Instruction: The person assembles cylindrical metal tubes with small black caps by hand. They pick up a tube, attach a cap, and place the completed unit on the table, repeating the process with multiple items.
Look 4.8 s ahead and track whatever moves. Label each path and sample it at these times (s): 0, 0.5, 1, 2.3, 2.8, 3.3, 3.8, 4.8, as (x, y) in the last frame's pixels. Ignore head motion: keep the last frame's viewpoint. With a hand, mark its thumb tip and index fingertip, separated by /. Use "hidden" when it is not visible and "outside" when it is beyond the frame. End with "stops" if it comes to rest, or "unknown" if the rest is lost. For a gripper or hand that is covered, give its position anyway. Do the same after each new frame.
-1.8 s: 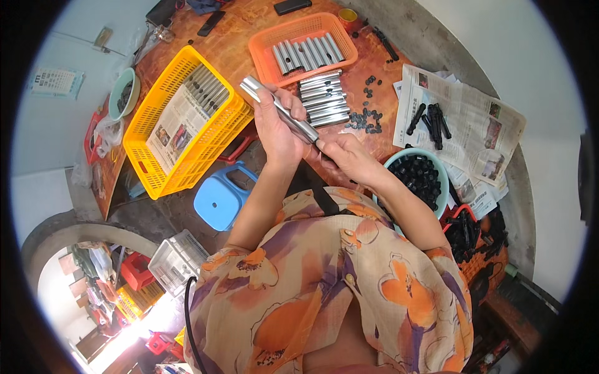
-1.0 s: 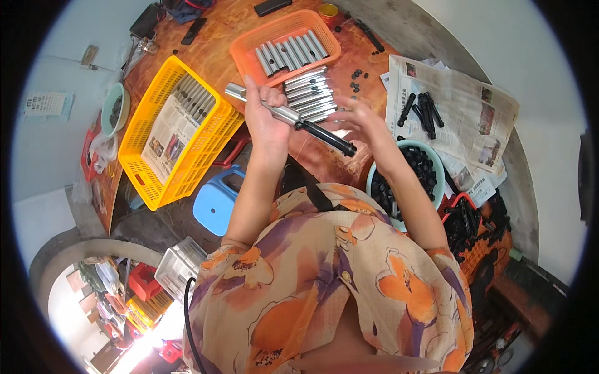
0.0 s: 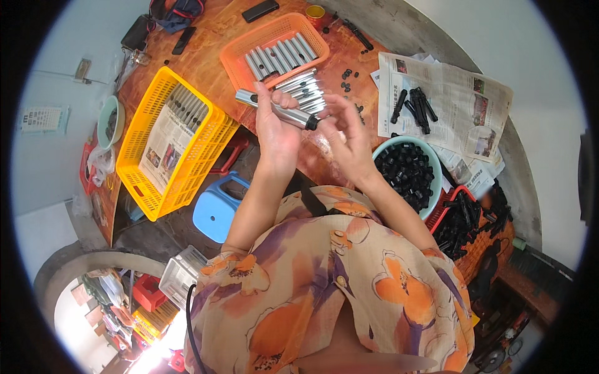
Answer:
black plastic insert rod: (312, 122) (327, 111) (319, 115) (310, 121) (313, 120) (315, 120) (320, 121) (317, 134)
left hand: (254, 84)/(270, 99) (257, 83)/(271, 80) (241, 88)/(261, 86) (229, 78)/(245, 106) (226, 76)/(246, 102) (245, 75)/(259, 103) (245, 74)/(266, 97) (245, 83)/(265, 102)
right hand: (326, 119)/(327, 98) (336, 105)/(330, 94) (324, 112)/(325, 93) (322, 101)/(311, 97) (314, 99)/(313, 92) (330, 79)/(312, 81) (317, 66)/(274, 85) (306, 81)/(273, 99)

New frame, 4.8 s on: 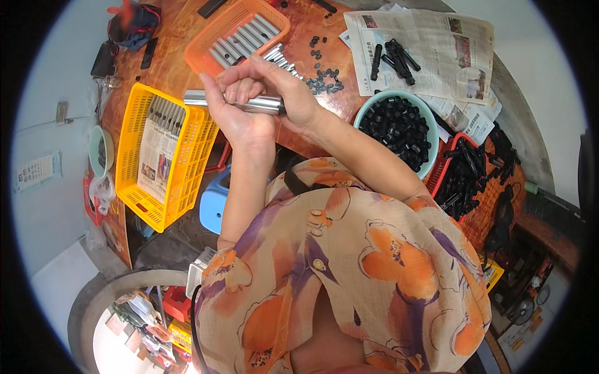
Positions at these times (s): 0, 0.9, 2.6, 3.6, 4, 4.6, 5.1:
silver metal tube: (234, 101) (294, 95) hidden hidden hidden hidden hidden
silver metal tube: (219, 59) (219, 59) (218, 53) (333, 23) (317, 23) (276, 35) (235, 21)
black plastic insert rod: hidden hidden hidden (352, 56) (342, 50) (327, 53) (314, 69)
left hand: (198, 76)/(222, 89) (309, 103)/(297, 89) (227, 67)/(220, 71) (336, 44)/(343, 55) (331, 54)/(334, 50) (276, 75)/(308, 51) (247, 83)/(246, 49)
right hand: (255, 56)/(227, 83) (294, 76)/(285, 74) (348, 114)/(352, 110) (379, 60)/(379, 47) (361, 38)/(341, 42) (325, 34)/(310, 48) (320, 43)/(297, 62)

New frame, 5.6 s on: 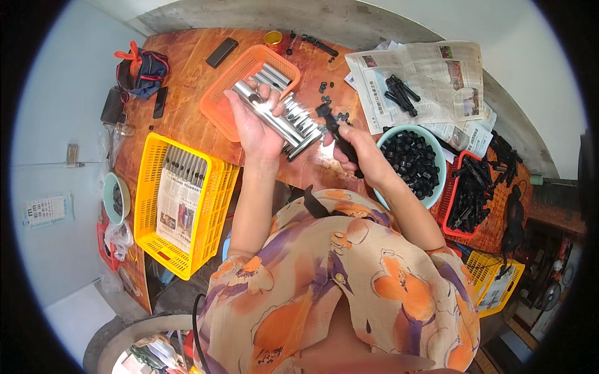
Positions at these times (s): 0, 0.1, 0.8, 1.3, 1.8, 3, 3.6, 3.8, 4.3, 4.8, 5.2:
silver metal tube: (269, 113) (269, 108) (289, 104) (259, 104) (272, 100) (273, 94) (271, 98) (271, 98) (273, 106) (274, 111) (296, 112)
black plastic insert rod: (340, 138) (334, 146) (328, 125) (318, 118) (313, 114) (314, 119) (312, 120) (312, 120) (313, 124) (322, 127) (332, 133)
left hand: (225, 90)/(254, 87) (227, 86)/(253, 84) (271, 74)/(278, 91) (247, 76)/(256, 92) (253, 72)/(263, 89) (253, 70)/(267, 92) (252, 74)/(264, 94) (251, 74)/(265, 94) (252, 83)/(267, 98) (273, 87)/(283, 103) (290, 83)/(294, 97)
right hand: (342, 128)/(329, 145) (338, 138)/(328, 156) (327, 125)/(325, 139) (393, 76)/(362, 66) (322, 116)/(323, 126) (317, 121)/(326, 143) (315, 123)/(322, 142) (314, 124)/(318, 135) (314, 125)/(323, 140) (366, 88)/(354, 71) (352, 105)/(347, 92)

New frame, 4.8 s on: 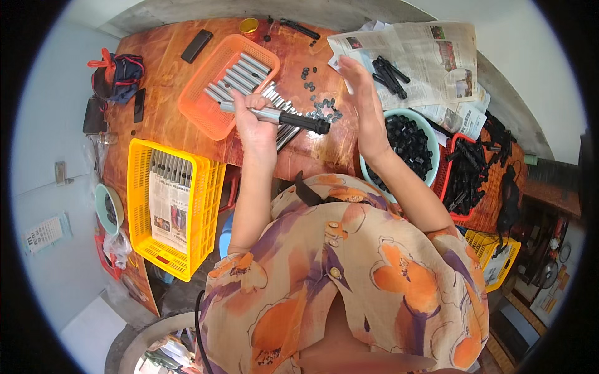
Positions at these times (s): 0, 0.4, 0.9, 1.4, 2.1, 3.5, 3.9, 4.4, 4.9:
silver metal tube: (251, 111) (274, 112) (273, 112) (268, 114) (276, 110) (283, 83) (271, 92) (266, 98) (233, 83)
black plastic insert rod: (304, 122) (315, 131) (327, 135) (327, 134) (327, 132) (323, 109) (316, 114) (314, 118) (264, 108)
left hand: (248, 85)/(260, 101) (264, 81)/(270, 96) (275, 82)/(270, 95) (263, 87)/(269, 100) (269, 82)/(273, 97) (269, 77)/(273, 72) (259, 88)/(261, 67) (254, 103)/(248, 74) (237, 82)/(235, 70)
right hand: (349, 83)/(335, 62) (334, 101)/(329, 85) (334, 113)/(329, 108) (330, 112)/(324, 104) (332, 110)/(325, 108) (334, 98)/(314, 108) (317, 120)/(316, 100) (313, 129)/(320, 109) (334, 122)/(337, 112)

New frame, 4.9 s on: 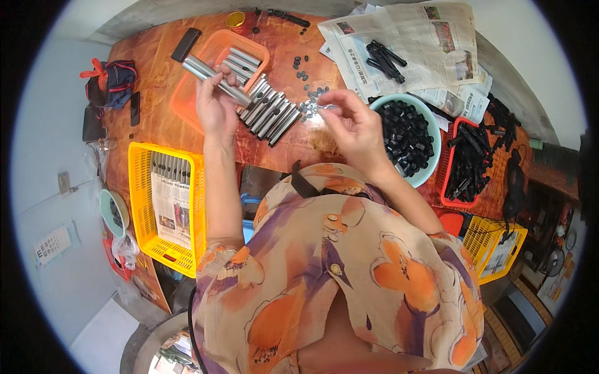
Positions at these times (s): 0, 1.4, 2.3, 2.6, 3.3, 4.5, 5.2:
silver metal tube: (217, 81) (254, 95) hidden hidden hidden hidden hidden
silver metal tube: (208, 96) (208, 96) (208, 105) (201, 110) (283, 66) (227, 118) (199, 130)
black plastic insert rod: hidden hidden hidden (378, 70) (324, 77) (263, 100) (262, 138)
left hand: (221, 79)/(219, 68) (256, 109)/(256, 100) (216, 98)/(213, 101) (204, 101)/(202, 103) (300, 56)/(298, 56) (201, 122)/(215, 109) (165, 131)/(184, 114)
right hand: (323, 114)/(325, 102) (351, 135)/(354, 130) (376, 95)/(379, 93) (385, 77)/(389, 73) (340, 87)/(321, 89) (250, 121)/(246, 105) (272, 138)/(276, 155)

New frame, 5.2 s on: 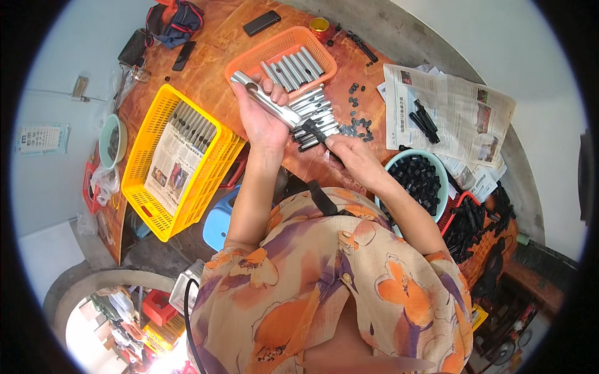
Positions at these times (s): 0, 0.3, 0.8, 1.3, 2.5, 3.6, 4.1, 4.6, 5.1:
silver metal tube: (267, 99) (268, 100) (276, 106) (292, 113) (297, 100) (284, 103) (306, 113) (304, 119) (307, 144)
black plastic insert rod: (319, 136) (317, 133) (316, 131) (335, 143) (344, 118) (333, 112) (349, 129) (334, 152) (323, 167)
left hand: (232, 83)/(260, 77) (243, 84)/(261, 82) (257, 83)/(271, 96) (279, 83)/(287, 101) (266, 79)/(285, 86) (265, 73)/(278, 92) (291, 82)/(306, 97) (302, 94)/(313, 114) (305, 126)/(314, 135)
right hand: (330, 139)/(322, 156) (326, 140)/(325, 153) (316, 130)/(312, 141) (359, 100)/(344, 85) (347, 109)/(342, 104) (340, 105)/(342, 91) (372, 87)/(340, 84) (332, 117)/(325, 113) (287, 207)/(291, 206)

